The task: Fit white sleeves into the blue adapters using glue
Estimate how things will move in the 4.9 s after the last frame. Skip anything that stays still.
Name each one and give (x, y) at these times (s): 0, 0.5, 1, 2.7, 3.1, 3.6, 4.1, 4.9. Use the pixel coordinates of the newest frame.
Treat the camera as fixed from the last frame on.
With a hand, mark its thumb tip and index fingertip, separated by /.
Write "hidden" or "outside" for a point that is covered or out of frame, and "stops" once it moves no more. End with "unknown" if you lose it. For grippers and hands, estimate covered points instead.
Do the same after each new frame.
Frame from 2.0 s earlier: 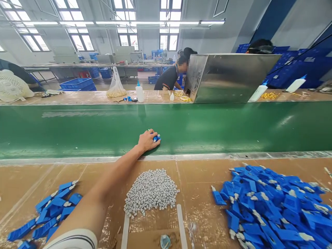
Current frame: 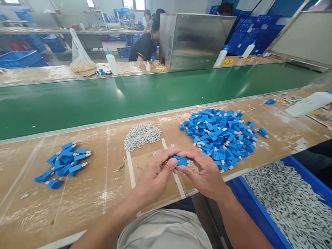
blue adapter with white tip: (180, 161) (155, 173) (145, 170) hidden (144, 177) (152, 184) (151, 184) (144, 184)
thin wooden glue stick: hidden hidden hidden (155, 174) (163, 172) (156, 173) (155, 174) (159, 171)
left hand: (179, 161)/(184, 151) (155, 170)/(163, 172) (145, 168)/(153, 164) unknown
right hand: (180, 166)/(177, 158) (176, 162)/(174, 159) (167, 171)/(166, 169) (158, 174)/(158, 178) (169, 166)/(167, 169) (164, 172)/(159, 170) (161, 175)/(155, 172) (164, 172)/(161, 171)

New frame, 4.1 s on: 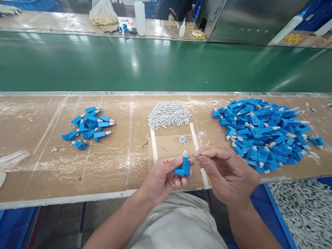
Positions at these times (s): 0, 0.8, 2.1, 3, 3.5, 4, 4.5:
blue adapter with white tip: (184, 167) (173, 164) (159, 175) (166, 175) (177, 170) (168, 165) (176, 162)
small white sleeve: hidden hidden (162, 127) (193, 152) (189, 153) (186, 155) (183, 156)
left hand: (183, 157)/(193, 164) (172, 157)/(178, 163) (157, 165)/(168, 170) (166, 167)/(172, 174) (166, 175)/(174, 178) (170, 160)/(178, 165) (177, 154)/(185, 156)
right hand: (201, 160)/(200, 156) (201, 157)/(200, 156) (165, 129)/(166, 134) (195, 154)/(193, 148) unknown

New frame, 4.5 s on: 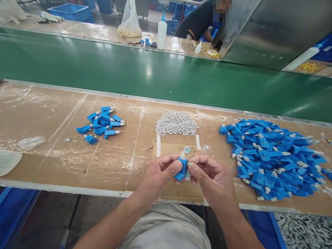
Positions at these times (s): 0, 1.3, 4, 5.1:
blue adapter with white tip: hidden hidden (217, 132) (175, 159)
left hand: (183, 161)/(190, 165) (182, 161)/(184, 168) (187, 177)/(190, 173) (179, 156)/(181, 148)
right hand: (191, 165)/(188, 167) (187, 165)/(188, 165) (215, 129)/(219, 136) (191, 167)/(189, 167)

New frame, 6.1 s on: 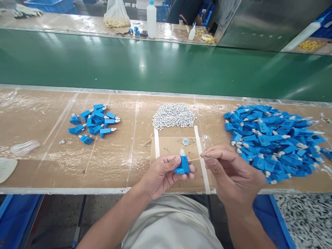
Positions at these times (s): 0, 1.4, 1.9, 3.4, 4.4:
blue adapter with white tip: (183, 165) (156, 166) (144, 166) (162, 171) (156, 174)
small white sleeve: hidden hidden (158, 130) (175, 162) (173, 166)
left hand: (183, 158)/(192, 165) (164, 159)/(172, 163) (159, 159)/(168, 164) (171, 164)/(179, 159) (168, 162)/(178, 173)
right hand: (207, 157)/(206, 157) (191, 150)/(188, 146) (161, 130)/(162, 133) (176, 165)/(176, 167) (178, 167)/(167, 156)

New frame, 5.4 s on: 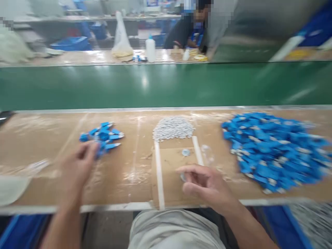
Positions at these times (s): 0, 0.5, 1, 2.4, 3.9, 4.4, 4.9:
blue adapter with white tip: hidden (227, 135) (189, 156) (178, 174) (176, 174) (171, 174) (165, 173)
thin wooden glue stick: hidden hidden hidden (196, 167) (192, 168) (190, 174) hidden
left hand: (111, 152)/(112, 157) (131, 147)/(130, 144) (194, 160)/(195, 159) (180, 166)/(183, 175) (175, 169)/(182, 172) (171, 168)/(176, 168) (164, 167)/(170, 165)
right hand: (180, 186)/(175, 172) (229, 136)/(226, 135) (201, 170)/(193, 169) (204, 163)/(202, 164) (202, 167)/(199, 167) (195, 174)/(193, 176) (188, 140)/(186, 142)

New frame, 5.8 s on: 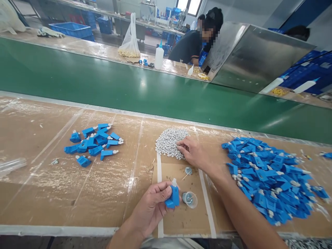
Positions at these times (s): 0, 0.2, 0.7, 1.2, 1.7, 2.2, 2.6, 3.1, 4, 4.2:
blue adapter with white tip: (173, 196) (174, 197) (176, 198) (174, 196) (179, 196) (191, 202) (194, 200) (185, 200) (194, 204) (195, 203)
small white sleeve: hidden hidden hidden (182, 158) (210, 176) (212, 182) (212, 189) (221, 181) (208, 197) (203, 195)
left hand: (173, 187)/(178, 196) (175, 188)/(180, 196) (176, 188)/(182, 196) (174, 187)/(179, 193) (178, 189)/(184, 191) (191, 192)/(194, 199) (194, 191)/(198, 195) (190, 192)/(191, 202) (195, 197)/(199, 199) (198, 196)/(200, 198)
right hand: (181, 146)/(178, 147) (175, 146)/(174, 145) (191, 154)/(190, 157) (185, 158)/(186, 164) (210, 174)/(205, 177) (215, 183)/(207, 180) (215, 189)/(209, 188) (230, 184)/(223, 189) (212, 198)/(206, 198) (208, 197)/(204, 199)

